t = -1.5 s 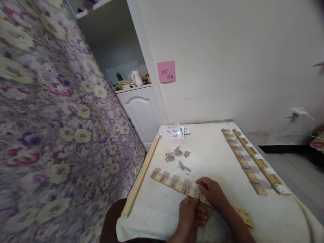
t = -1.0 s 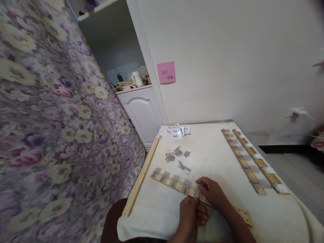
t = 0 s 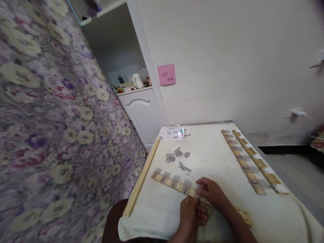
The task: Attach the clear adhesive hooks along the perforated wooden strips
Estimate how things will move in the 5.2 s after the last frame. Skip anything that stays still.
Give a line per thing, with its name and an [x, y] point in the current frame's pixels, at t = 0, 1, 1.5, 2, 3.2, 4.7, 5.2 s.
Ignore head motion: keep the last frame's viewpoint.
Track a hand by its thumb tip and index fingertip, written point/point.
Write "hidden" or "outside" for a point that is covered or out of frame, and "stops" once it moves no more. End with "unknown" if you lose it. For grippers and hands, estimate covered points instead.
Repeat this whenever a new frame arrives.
clear adhesive hook: [187, 171] [187, 171] [187, 171] hidden [201, 179] [210, 185] [217, 199]
left hand: [197, 197]/[200, 202] [199, 199]/[200, 204] [183, 169]/[185, 171] [183, 164]/[187, 167] [200, 176]/[198, 180] [212, 193]/[214, 194] [222, 206]/[223, 212]
right hand: [200, 192]/[197, 185] [200, 190]/[198, 184] [203, 183]/[201, 181] [203, 182]/[201, 181] [205, 181]/[205, 178] [214, 180]/[212, 181] [215, 191]/[214, 191]

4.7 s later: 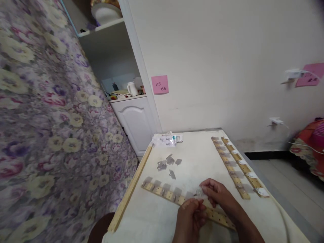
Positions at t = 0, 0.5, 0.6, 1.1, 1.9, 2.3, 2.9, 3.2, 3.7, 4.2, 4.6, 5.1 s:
clear adhesive hook: [198, 192] [205, 207] stops
left hand: [200, 201]/[202, 202] [209, 214]/[211, 220] [211, 218]/[212, 225] [207, 217]/[211, 224] [208, 216]/[213, 225] [208, 218]/[212, 225] [208, 218]/[213, 225] [208, 219]/[213, 225] stops
right hand: [202, 187]/[201, 189] [204, 199]/[203, 199] [204, 201]/[202, 202] [203, 201]/[198, 200] [205, 200]/[199, 199] [205, 200]/[199, 198] [205, 200]/[199, 198] [205, 200]/[200, 198] [205, 203]/[200, 199] [205, 203]/[200, 199] [205, 207]/[201, 199] [206, 207]/[201, 199]

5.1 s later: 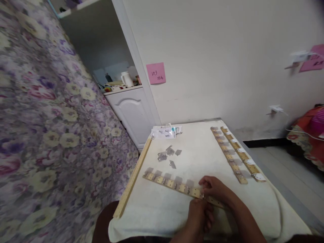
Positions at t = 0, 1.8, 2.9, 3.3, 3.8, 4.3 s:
perforated wooden strip with hooks: [188, 190] [172, 187] [177, 180] [179, 177] stops
clear adhesive hook: [202, 193] [192, 186] stops
clear adhesive hook: [173, 164] [173, 164] [173, 164] [176, 158] [199, 174] [205, 180]
right hand: [205, 193]/[200, 186] [205, 198]/[204, 194] [211, 188]/[210, 185] [214, 183]/[211, 182] [204, 168]/[204, 168] [204, 176]/[208, 179]

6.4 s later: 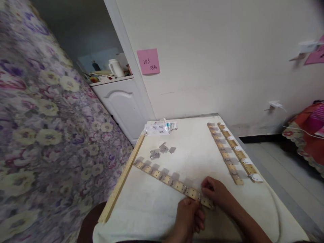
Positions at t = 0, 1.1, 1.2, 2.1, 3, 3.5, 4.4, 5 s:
perforated wooden strip with hooks: [171, 182] [171, 182] [171, 182] [171, 182] [172, 183] [171, 183] [167, 186] [164, 186]
left hand: [201, 198]/[200, 207] [202, 199]/[201, 207] [201, 199]/[201, 206] [200, 200]/[200, 207] [202, 198]/[201, 207] [202, 199]/[203, 208] [150, 198]/[149, 207] [137, 199]/[140, 206]
right hand: [205, 191]/[203, 190] [205, 190]/[203, 189] [205, 190]/[203, 188] [205, 190]/[203, 189] [202, 194]/[203, 189] [202, 196]/[201, 188] [209, 185]/[208, 186] [165, 186]/[164, 180]

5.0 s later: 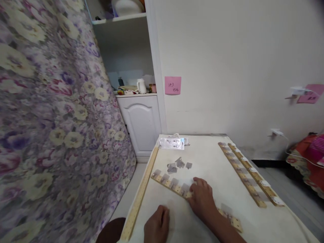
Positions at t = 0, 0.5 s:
right hand: [193, 198]/[191, 192] [181, 201]/[181, 188]

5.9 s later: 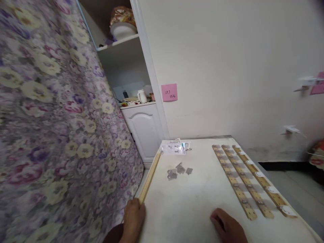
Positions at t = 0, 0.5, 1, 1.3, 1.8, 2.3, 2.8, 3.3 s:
bare perforated wooden strip: [147, 185] [162, 198] [185, 211] [184, 211] [187, 213] [186, 211] [187, 214] [185, 216]
left hand: [141, 204]/[141, 204] [149, 218]/[150, 213] [163, 215]/[165, 210] [162, 213]/[165, 207] [146, 214]/[147, 201] [147, 212]/[147, 203] [145, 215]/[146, 203] [132, 216]/[135, 208]
right hand: [213, 218]/[214, 224] [222, 213]/[221, 203] [238, 228]/[238, 218] [241, 229]/[244, 220] [237, 229]/[243, 221] [237, 228]/[244, 220] [240, 232]/[248, 223] [194, 199]/[195, 202]

